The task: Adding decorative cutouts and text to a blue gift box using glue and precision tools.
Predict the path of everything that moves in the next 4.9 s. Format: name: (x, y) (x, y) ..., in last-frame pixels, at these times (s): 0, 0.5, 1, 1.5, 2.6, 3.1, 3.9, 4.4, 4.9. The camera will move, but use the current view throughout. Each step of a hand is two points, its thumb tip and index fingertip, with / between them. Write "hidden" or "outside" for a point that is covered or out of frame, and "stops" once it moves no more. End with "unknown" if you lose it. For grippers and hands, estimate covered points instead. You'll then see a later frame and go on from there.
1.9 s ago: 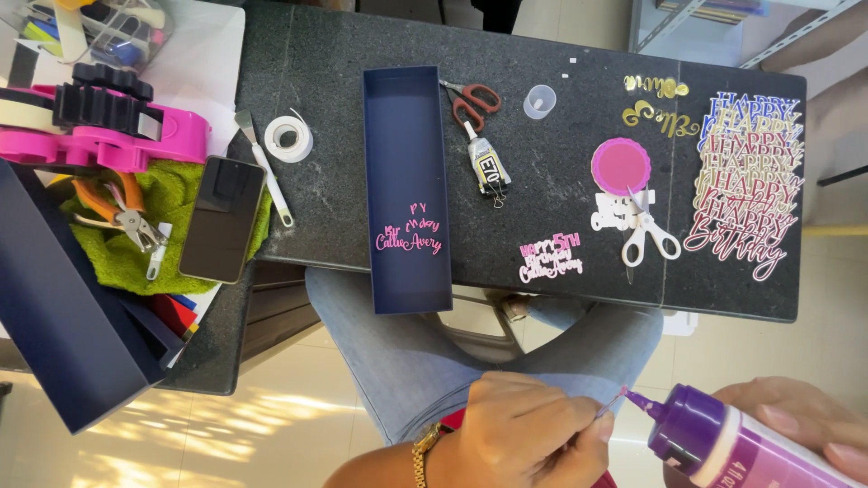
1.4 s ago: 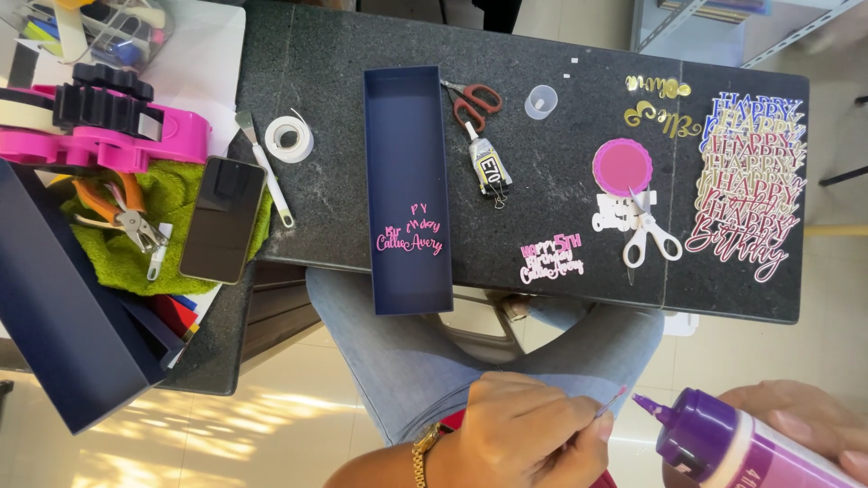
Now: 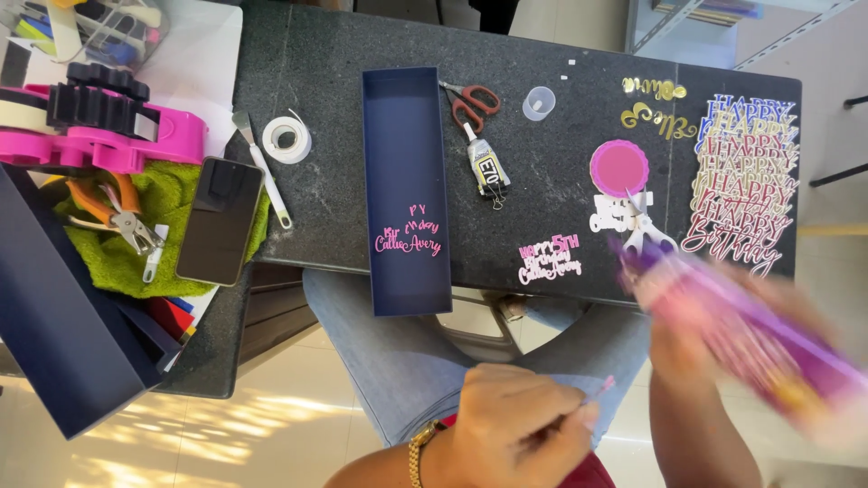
pink glue bottle with purple cap: (739, 332) (546, 175) stops
purple tweezers: (576, 411) (529, 399) (555, 388) (549, 329) (531, 294) (532, 294) (569, 264) (561, 267) (561, 267)
small pink letter P cutout: (609, 382) (533, 330) (562, 336) (561, 288) (541, 261) (540, 261) hidden hidden hidden
left hand: (586, 399)/(571, 422) (527, 347)/(542, 361) (555, 349)/(567, 365) (536, 292)/(545, 284) (527, 250)/(534, 238) stops
right hand: (714, 328)/(762, 303) (571, 182)/(541, 170) (558, 387)/(544, 399) (549, 327)/(550, 325) (532, 289)/(533, 292) (533, 289)/(534, 291) (574, 265)/(572, 269) (565, 266)/(562, 269) (563, 265)/(560, 268)

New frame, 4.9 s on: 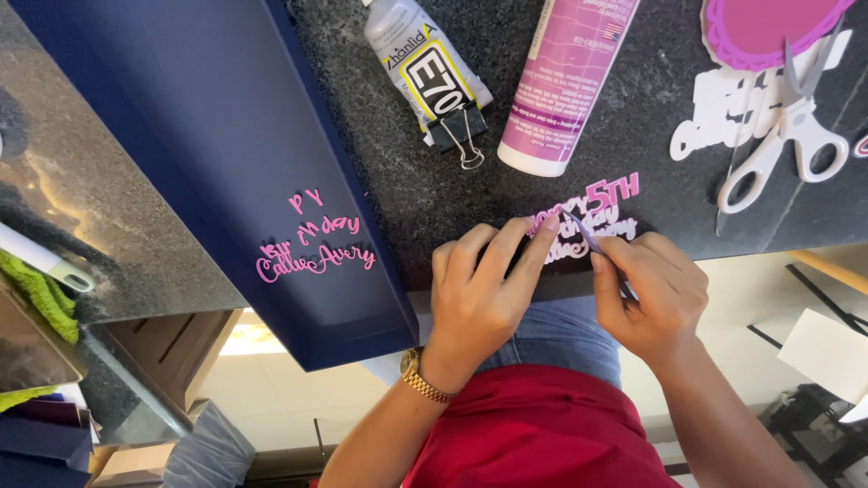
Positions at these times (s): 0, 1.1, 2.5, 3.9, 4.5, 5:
purple tweezers: (597, 249) (595, 260) (590, 248) (621, 306) (561, 344) (637, 363)
left hand: (536, 245)/(553, 220) (538, 239)/(553, 216) (537, 249)/(559, 228) (537, 259)/(546, 235) (292, 445)/(283, 446) (258, 265)/(251, 252)
right hand: (602, 247)/(596, 247) (597, 262)/(594, 258) (593, 251)/(592, 251) (597, 262)/(593, 240) (567, 359)/(570, 340) (626, 378)/(632, 352)

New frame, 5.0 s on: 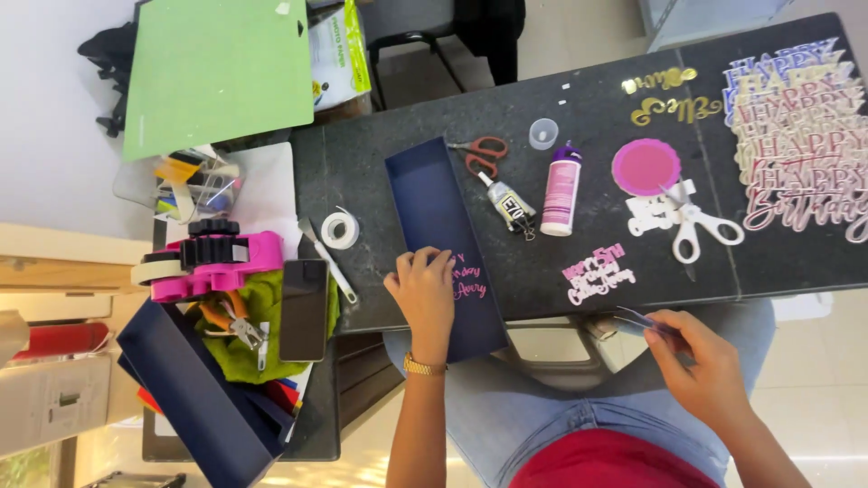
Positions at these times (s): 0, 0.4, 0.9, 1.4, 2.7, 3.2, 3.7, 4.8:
pink glue bottle with purple cap: (560, 191) (560, 191) (560, 191) (560, 191) (560, 191) (569, 196) outside outside
purple tweezers: (654, 327) (683, 328) (667, 325) (658, 352) (623, 335) (556, 428) (696, 460) (726, 453)
small pink letter P cutout: (456, 260) (454, 254) (451, 246) (598, 338) hidden hidden (711, 403) (742, 402)
left hand: (450, 262)/(449, 255) (457, 258)/(458, 262) (450, 248)/(451, 251) (593, 347)/(561, 336) (598, 326)/(636, 318) (562, 379)/(590, 403) (691, 471)/(685, 487) (712, 460)/(690, 484)
right hand: (650, 338)/(649, 322) (679, 339)/(678, 323) (662, 335)/(662, 319) (655, 364)/(652, 344) (649, 334)/(649, 312) (592, 189)/(559, 183) outside/(853, 386) outside/(841, 430)

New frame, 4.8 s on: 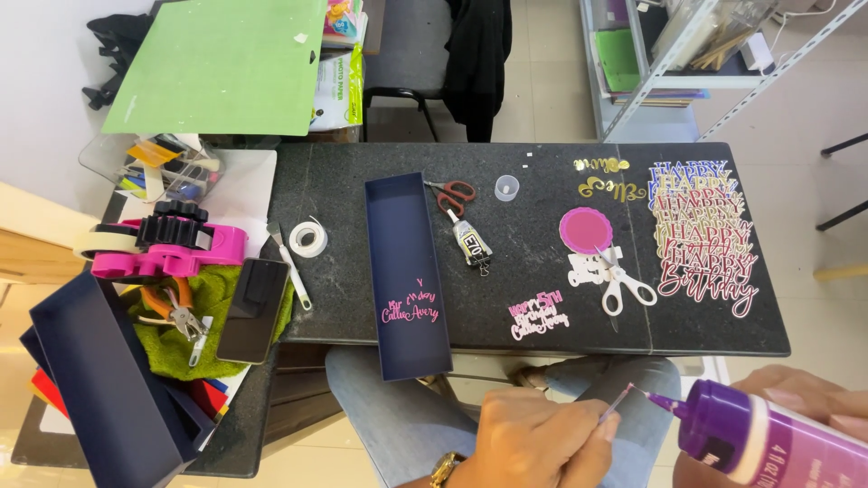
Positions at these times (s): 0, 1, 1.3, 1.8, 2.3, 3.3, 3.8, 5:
pink glue bottle with purple cap: (780, 441) (742, 452) (746, 451) (755, 451) (760, 450) (751, 453) (651, 286) (497, 238)
purple tweezers: (610, 409) (602, 406) (603, 408) (608, 412) (610, 411) (605, 413) (490, 379) (543, 425)
small pink letter P cutout: (629, 386) (619, 384) (621, 386) (625, 390) (627, 391) (624, 391) (502, 353) hidden
left hand: (600, 413)/(582, 438) (590, 411)/(574, 446) (593, 414)/(580, 443) (601, 416)/(577, 450) (601, 418)/(574, 453) (595, 417)/(576, 452) (494, 385)/(507, 404) (537, 394)/(540, 426)
right hand: (757, 417)/(711, 445) (759, 464)/(732, 408) outside/(750, 410) outside/(758, 407) outside/(769, 411) outside/(750, 404) (597, 285)/(649, 258) (540, 421)/(543, 447)

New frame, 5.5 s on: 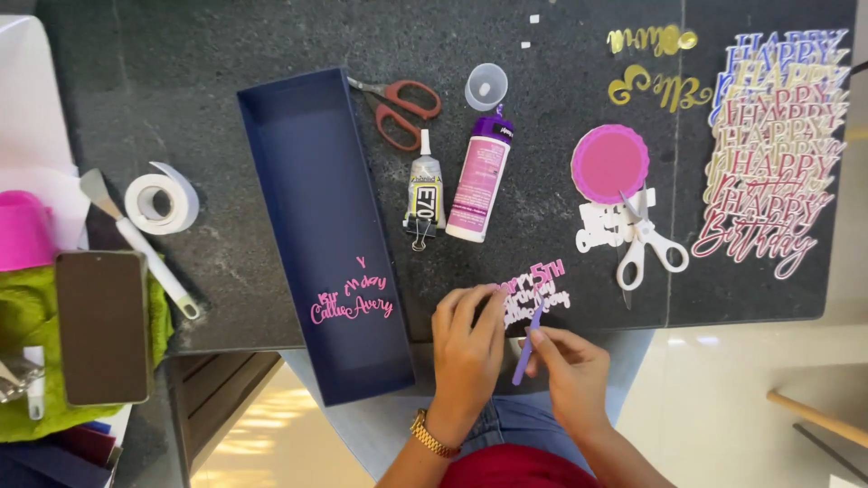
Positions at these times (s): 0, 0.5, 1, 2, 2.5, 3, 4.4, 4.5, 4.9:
purple tweezers: (526, 346) (530, 335) (534, 327) (536, 331) (615, 325) (548, 317) (547, 320) (547, 323) (603, 324)
small pink letter P cutout: (537, 298) (530, 280) (527, 275) (525, 277) stops
left hand: (496, 307)/(505, 291) (502, 290)/(510, 273) (507, 285)/(510, 269) (505, 288)/(517, 268) (502, 290)/(517, 272) (509, 296)/(520, 279) (512, 293)/(510, 273) (511, 294)/(510, 272) (521, 305)/(523, 274)
right hand: (533, 333)/(524, 333) (531, 324)/(528, 326) (535, 318)/(530, 324) (536, 321)/(533, 323) (582, 309)/(594, 306) (543, 282)/(524, 270) (541, 284)/(522, 276) (545, 284)/(527, 278) (578, 280)/(576, 269)

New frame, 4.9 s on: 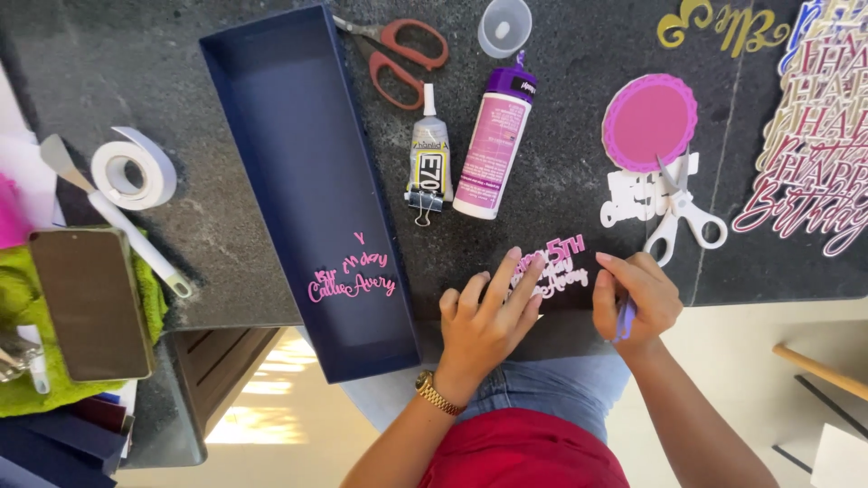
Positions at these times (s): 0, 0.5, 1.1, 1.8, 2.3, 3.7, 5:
purple tweezers: (625, 317) (630, 323) (602, 316) (368, 266) (363, 252) (361, 265) hidden
small pink letter Y cutout: (359, 239) (359, 239) (359, 239) (359, 239) (359, 239) (359, 239) (379, 302)
left hand: (536, 296)/(540, 263) (457, 359)/(448, 369) (427, 382)/(411, 358) (274, 413)/(279, 405) (264, 407)/(269, 395) (263, 381)/(259, 372) (377, 335)/(353, 336)
right hand: (601, 267)/(598, 254) (624, 274)/(613, 264) (580, 300)/(587, 284) (372, 278)/(379, 264) (369, 262)/(381, 252) (363, 265)/(370, 266) unknown

